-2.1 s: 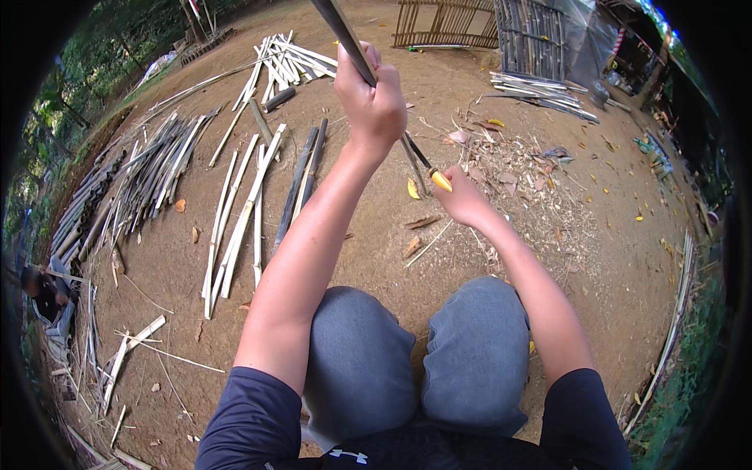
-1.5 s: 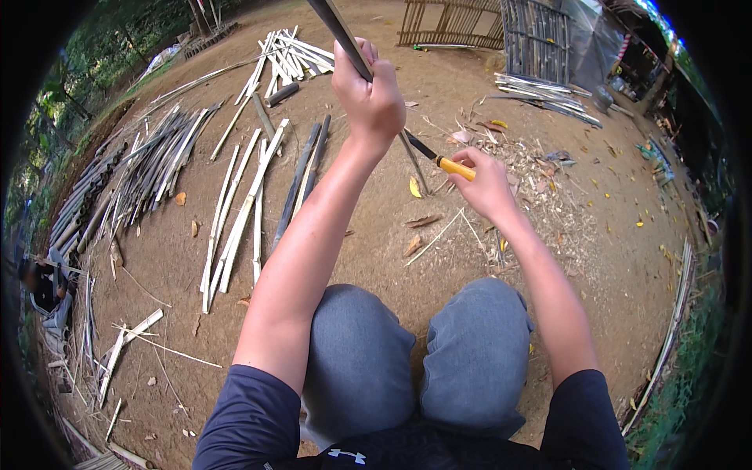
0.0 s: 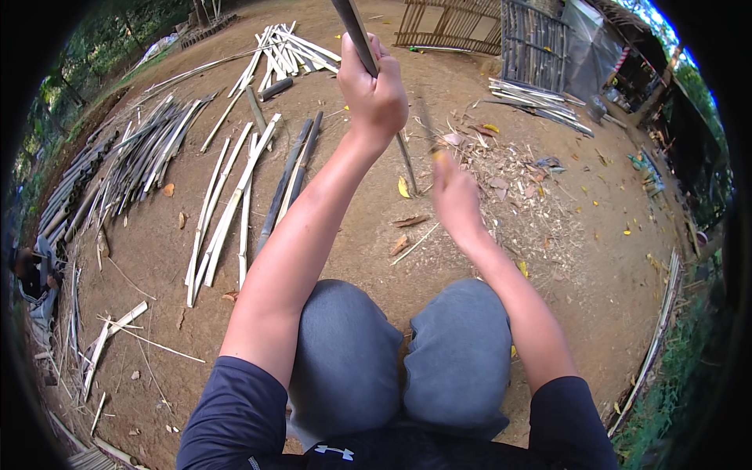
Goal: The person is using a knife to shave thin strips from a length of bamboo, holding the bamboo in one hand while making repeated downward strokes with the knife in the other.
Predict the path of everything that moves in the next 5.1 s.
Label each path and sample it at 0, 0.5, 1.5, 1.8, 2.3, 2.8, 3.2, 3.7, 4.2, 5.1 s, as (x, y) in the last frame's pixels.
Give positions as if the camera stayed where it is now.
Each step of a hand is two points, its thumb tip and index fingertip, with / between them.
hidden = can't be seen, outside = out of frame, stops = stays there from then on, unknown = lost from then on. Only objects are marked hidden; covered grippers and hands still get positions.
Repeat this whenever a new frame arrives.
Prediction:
long split bamboo strip: (371, 67) (362, 73) (354, 72) (351, 71) (340, 64) (364, 69) (355, 70) (366, 69) (363, 74) (337, 69)
knife with yellow handle: (436, 149) (431, 158) (427, 155) (413, 167) (443, 128) (420, 168) (421, 156) (451, 140) (418, 171) (409, 172)
left hand: (381, 55)/(376, 54) (376, 53)/(370, 54) (367, 54)/(361, 56) (363, 53)/(360, 53) (358, 52)/(350, 52) (377, 57)/(374, 58) (364, 56)/(360, 57) (375, 54)/(371, 54) (370, 60)/(367, 60) (350, 55)/(347, 54)
right hand: (438, 165)/(436, 168) (441, 165)/(438, 168) (425, 171)/(427, 179) (420, 175)/(426, 180) (428, 156)/(433, 162) (427, 179)/(432, 181) (428, 160)/(430, 164) (432, 163)/(440, 164) (419, 183)/(432, 188) (413, 184)/(418, 195)

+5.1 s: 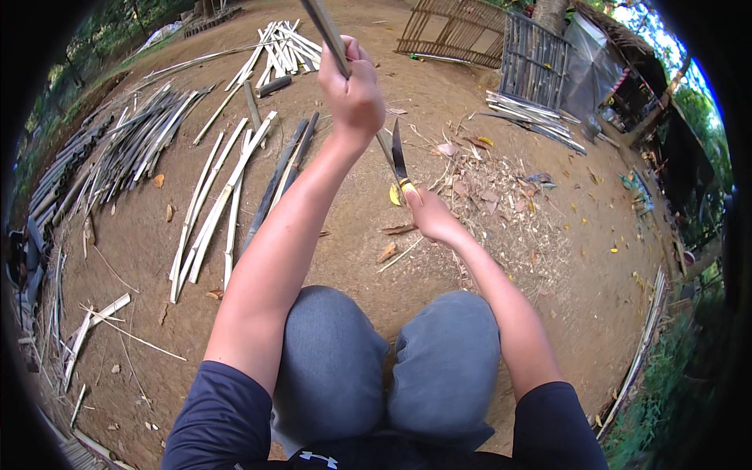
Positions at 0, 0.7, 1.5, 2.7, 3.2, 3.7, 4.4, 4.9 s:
long split bamboo strip: (345, 70) (336, 71) (333, 68) (320, 68) (325, 84) (336, 132) (301, 115) (294, 109)
knife with yellow handle: (404, 181) (402, 177) (402, 178) (401, 171) (400, 184) (414, 155) (420, 164) (387, 191)
left hand: (360, 57)/(357, 56) (358, 58)/(347, 61) (356, 61)/(343, 61) (343, 56)/(334, 57) (349, 73)/(336, 72) (318, 98)/(304, 97) (322, 102)/(306, 102) (317, 98)/(305, 98)
right hand: (408, 193)/(412, 204) (406, 192)/(417, 198) (403, 192)/(414, 197) (404, 184)/(407, 196) (400, 199)/(410, 203) (413, 172)/(415, 181) (418, 180)/(420, 189) (392, 199)/(394, 219)

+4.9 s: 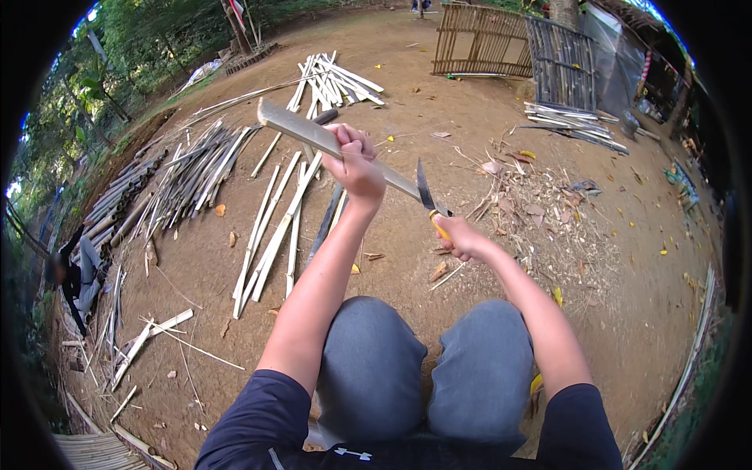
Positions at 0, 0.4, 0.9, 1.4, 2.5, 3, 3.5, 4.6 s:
knife with yellow handle: (432, 213) (442, 199) (441, 199) (429, 206) (435, 198) (442, 187) (429, 209) (448, 172)
right hand: (437, 219)/(441, 238) (439, 205)/(451, 211) (443, 206)/(451, 217) (429, 215)/(438, 222) (433, 204)/(446, 207) (442, 198)/(450, 204) (431, 219)/(436, 232) (440, 195)/(450, 200)

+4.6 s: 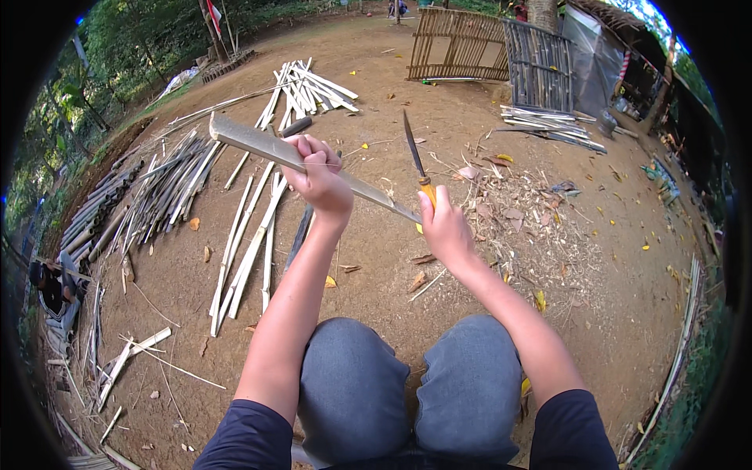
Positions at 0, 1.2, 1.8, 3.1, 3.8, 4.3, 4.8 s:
long split bamboo strip: (301, 161) (300, 161) (320, 153) (302, 161) (308, 160) (314, 163) (304, 160)
knife with yellow handle: (424, 181) (405, 221) (442, 236) (409, 221) (411, 221) (423, 226) (415, 227)
left hand: (317, 148)/(307, 152) (316, 151)/(306, 148) (337, 144)/(324, 140) (316, 147)/(308, 150) (320, 147)/(315, 147) (328, 148)/(322, 149) (321, 148)/(312, 148)
right hand: (417, 205)/(427, 209) (409, 233)/(414, 246) (447, 244)/(458, 247) (410, 232)/(423, 243) (413, 232)/(422, 240) (423, 235)/(437, 234) (415, 233)/(423, 250)

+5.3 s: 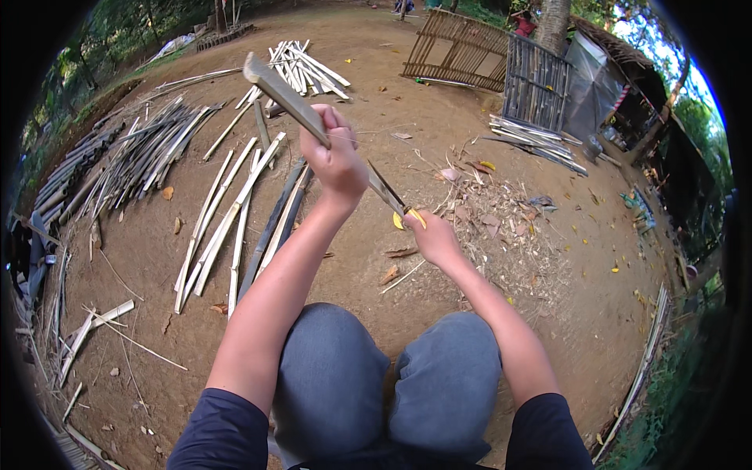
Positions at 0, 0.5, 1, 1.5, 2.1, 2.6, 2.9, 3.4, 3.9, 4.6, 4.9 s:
long split bamboo strip: (324, 137) (353, 142) (372, 146) (359, 146) (336, 142) (330, 139) (327, 138) (305, 133) (314, 133) (294, 130) (320, 133)
knife with yellow handle: (407, 209) (427, 173) (420, 212) (436, 175) (411, 204) (399, 214) (422, 185) (393, 216) (404, 220) (394, 200) (403, 209)
left hand: (340, 123)/(335, 124) (367, 128)/(359, 128) (387, 130)/(377, 131) (373, 126)/(363, 128) (350, 126)/(344, 125) (347, 122)/(337, 126) (345, 122)/(333, 124) (320, 119)/(314, 121) (330, 120)/(321, 120) (313, 121)/(302, 119) (341, 123)/(327, 119)
right hand: (413, 211)/(421, 224) (420, 191)/(428, 202) (419, 222)/(433, 227) (430, 188)/(437, 200) (411, 212)/(419, 218) (401, 222)/(406, 241) (415, 202)/(420, 215) (398, 220)/(399, 242) (405, 229)/(418, 238) (395, 210)/(406, 218) (404, 218)/(415, 223)

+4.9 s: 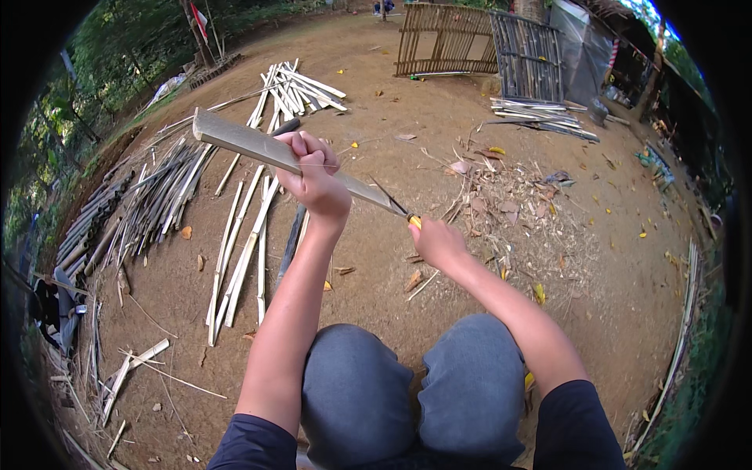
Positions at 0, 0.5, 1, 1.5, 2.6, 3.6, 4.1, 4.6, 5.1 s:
long split bamboo strip: (298, 163) (300, 165) (300, 164) (301, 164) (319, 181) (316, 196) (300, 196) (313, 195) (308, 197)
knife with yellow handle: (410, 216) (412, 219) (413, 220) (420, 223) (438, 228) (429, 227) (392, 218) (419, 219) (423, 223)
right hand: (412, 226)/(425, 228) (415, 228)/(428, 230) (417, 230)/(429, 234) (417, 235)/(429, 239) (431, 239)/(440, 238) (425, 232)/(436, 234) (405, 228)/(408, 229) (421, 227)/(427, 230) (428, 228)/(434, 234)

